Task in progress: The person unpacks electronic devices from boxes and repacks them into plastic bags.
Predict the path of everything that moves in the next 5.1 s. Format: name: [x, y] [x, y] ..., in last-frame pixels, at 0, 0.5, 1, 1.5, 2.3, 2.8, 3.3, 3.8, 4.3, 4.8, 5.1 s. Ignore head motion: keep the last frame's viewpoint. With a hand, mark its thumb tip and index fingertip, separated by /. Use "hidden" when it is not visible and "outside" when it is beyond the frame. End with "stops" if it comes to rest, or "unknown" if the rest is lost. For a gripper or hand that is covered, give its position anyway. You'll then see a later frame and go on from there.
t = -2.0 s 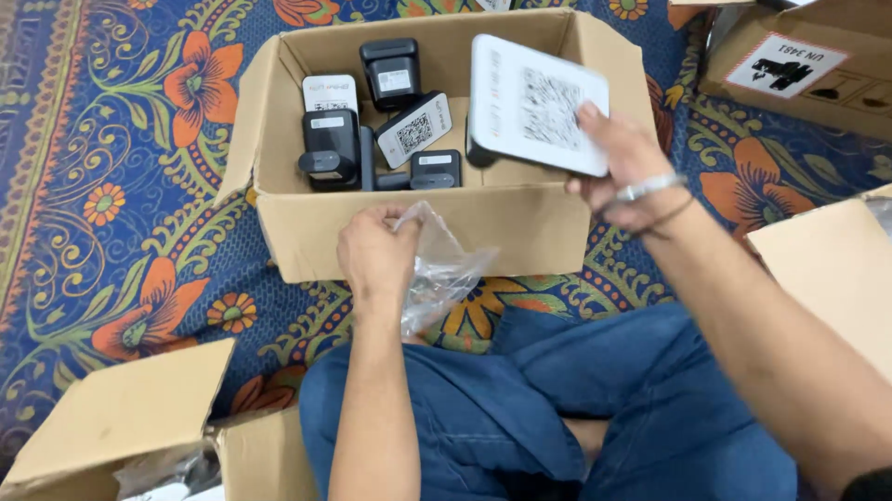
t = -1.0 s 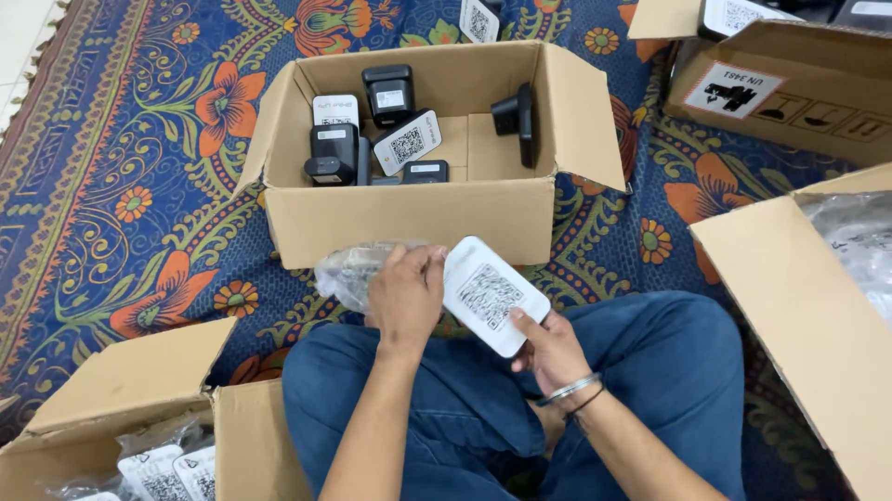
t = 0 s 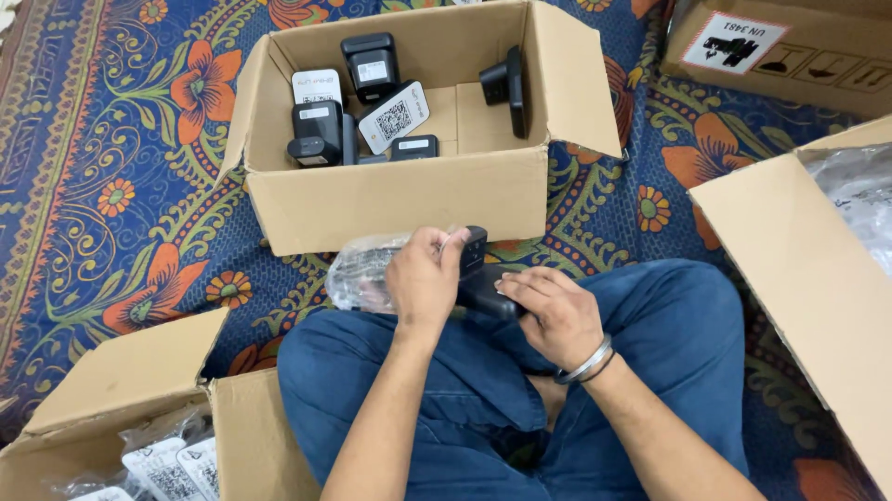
black QR payment speaker with white face: [485, 278] [514, 263] [479, 263] [517, 302] [479, 286] [466, 288] [461, 284] [356, 295] [149, 344] [149, 381] [172, 406]
clear plastic bag: [369, 273] [423, 282] [458, 260] [517, 299] [486, 282] [465, 299] [459, 291] [347, 283] [139, 332] [135, 386] [161, 407]
left hand: [462, 233]/[446, 247] [413, 235]/[423, 245] [516, 291]/[511, 290] [522, 276]/[526, 278] [438, 307]/[438, 311] [452, 313]/[426, 306] [418, 281]/[453, 290] [370, 333]/[357, 299] [161, 355]/[154, 337] [30, 496]/[93, 441] [63, 469]/[115, 431]
right hand: [529, 309]/[500, 285] [553, 278]/[527, 266] [509, 296]/[500, 296] [523, 278]/[552, 283] [557, 262]/[547, 260] [477, 294]/[471, 252] [491, 297]/[491, 273] [384, 324]/[408, 266] [186, 367]/[179, 337] [190, 360]/[177, 362] [200, 373]/[191, 371]

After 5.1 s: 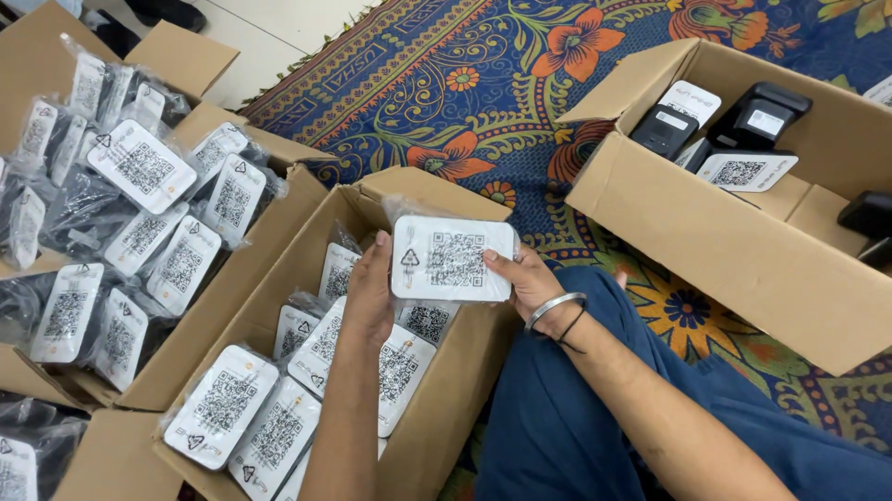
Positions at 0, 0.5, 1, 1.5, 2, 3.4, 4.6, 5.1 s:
black QR payment speaker with white face: [453, 259] [462, 269] [460, 280] [458, 276] [444, 289] [358, 298] [377, 251] [373, 308]
clear plastic bag: [447, 253] [456, 267] [455, 278] [452, 274] [440, 285] [358, 295] [374, 255] [369, 311]
left hand: [387, 240]/[411, 241] [436, 272]/[442, 252] [412, 261]/[441, 262] [378, 262]/[438, 272] [373, 279]/[419, 274] [318, 302]/[310, 284] [343, 286]/[352, 279] [360, 323]/[372, 288]
right hand: [487, 255]/[476, 247] [500, 248]/[485, 251] [488, 262]/[478, 259] [493, 254]/[483, 258] [474, 277]/[467, 277] [387, 286]/[394, 261] [394, 277]/[390, 269] [406, 268]/[406, 243]

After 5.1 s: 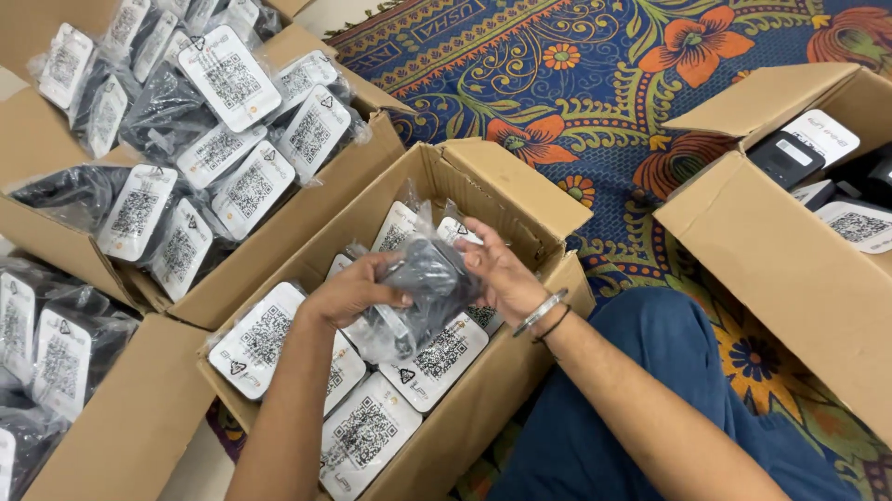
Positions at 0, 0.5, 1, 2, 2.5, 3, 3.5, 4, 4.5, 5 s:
black QR payment speaker with white face: [422, 288] [405, 257] [409, 265] [391, 246] [450, 242] [468, 267] [492, 272] [472, 256] [470, 250] [370, 253]
clear plastic bag: [418, 291] [405, 253] [409, 260] [388, 243] [450, 241] [468, 264] [492, 270] [471, 252] [469, 247] [365, 255]
left hand: [407, 301]/[424, 266] [378, 263]/[384, 245] [385, 269]/[376, 248] [352, 266]/[351, 247] [432, 291]/[419, 283] [472, 299]/[433, 258] [482, 312]/[452, 252] [494, 297]/[441, 253] [483, 292]/[427, 240] [303, 275]/[323, 234]
right hand: [471, 256]/[468, 226] [442, 235]/[451, 223] [447, 244]/[448, 238] [481, 222]/[458, 241] [478, 208]/[475, 196] [474, 261]/[442, 238] [487, 261]/[468, 235] [474, 237]/[474, 205] [473, 227]/[470, 202] [407, 253]/[398, 231]

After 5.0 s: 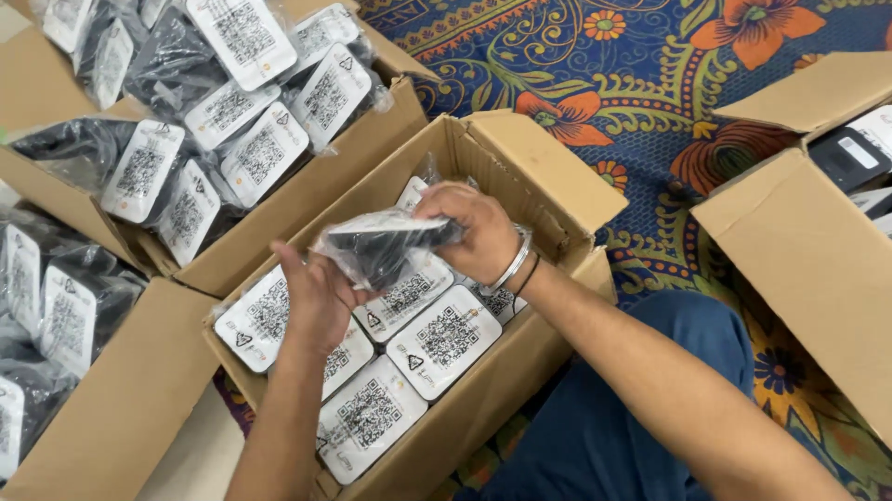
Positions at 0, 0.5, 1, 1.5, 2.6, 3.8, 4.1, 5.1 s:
black QR payment speaker with white face: [390, 242] [385, 228] [402, 208] [370, 239] [366, 240] [355, 208] stops
clear plastic bag: [385, 244] [384, 225] [400, 204] [367, 236] [365, 237] [357, 208] stops
left hand: [319, 263]/[341, 216] [354, 248]/[341, 224] [291, 252]/[284, 230] [305, 254]/[293, 233] [348, 253]/[333, 236] [351, 256]/[342, 244] [468, 246]/[465, 236] outside
right hand: [429, 244]/[422, 220] [428, 211]/[422, 197] [421, 183]/[419, 173] [377, 210]/[382, 198] [416, 213]/[420, 192] [509, 256]/[504, 242] [570, 264]/[566, 254] outside

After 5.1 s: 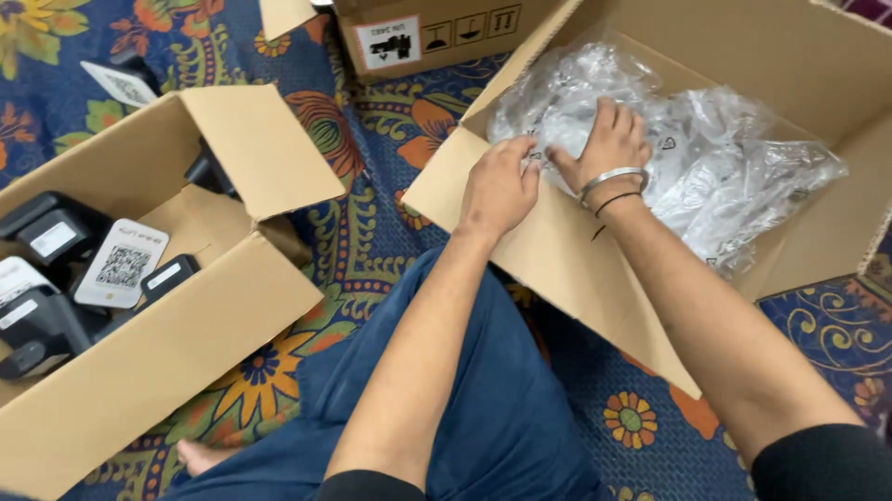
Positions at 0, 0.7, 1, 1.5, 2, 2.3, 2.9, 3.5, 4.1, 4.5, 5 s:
clear plastic bag: hidden [493, 151] [320, 236] [285, 303] [269, 341] [274, 357] [247, 337] [234, 357] [256, 331] [225, 372] [146, 373]
left hand: [535, 163]/[534, 148] [495, 155]/[479, 135] [256, 194]/[280, 199] [192, 312]/[170, 336] [241, 327]/[244, 323] [259, 339]/[236, 333] [190, 343]/[195, 341] [184, 347]/[183, 341] [223, 348]/[235, 339] [182, 384]/[175, 383] [188, 395]/[182, 399]
right hand: [557, 147]/[605, 101] [499, 171]/[517, 166] [363, 201]/[354, 214] [323, 242]/[317, 248] [283, 304]/[295, 297] [273, 302]/[280, 304] [281, 294]/[280, 292] [268, 352]/[256, 350] [271, 314]/[277, 305] [269, 377]/[239, 363] [199, 370]/[166, 352]

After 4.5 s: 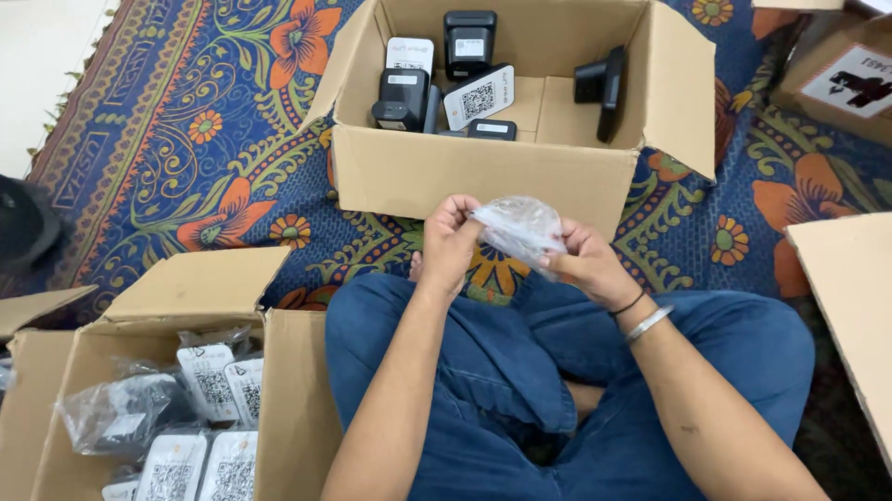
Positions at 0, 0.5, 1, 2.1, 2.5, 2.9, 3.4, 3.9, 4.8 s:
clear plastic bag: [520, 231] [498, 188] [494, 191] [478, 178] [290, 137] [350, 117] [357, 122] [459, 155] [508, 205]
black QR payment speaker with white face: [433, 110] [433, 110] [433, 110] [433, 110] [433, 110] [426, 107] [442, 92] [546, 128] [511, 210]
left hand: [489, 214]/[487, 209] [501, 226]/[503, 226] [457, 216]/[449, 212] [457, 190]/[436, 155] [303, 120]/[291, 106] [361, 104]/[338, 94] [370, 116]/[358, 104] [433, 123]/[452, 131] [568, 234]/[572, 213]
right hand: [541, 261]/[532, 233] [522, 216]/[526, 186] [532, 174]/[544, 169] [510, 176]/[520, 174] [452, 103]/[456, 105] [405, 108]/[440, 124] [452, 79]/[461, 71] [596, 173]/[562, 154] [537, 249]/[529, 237]

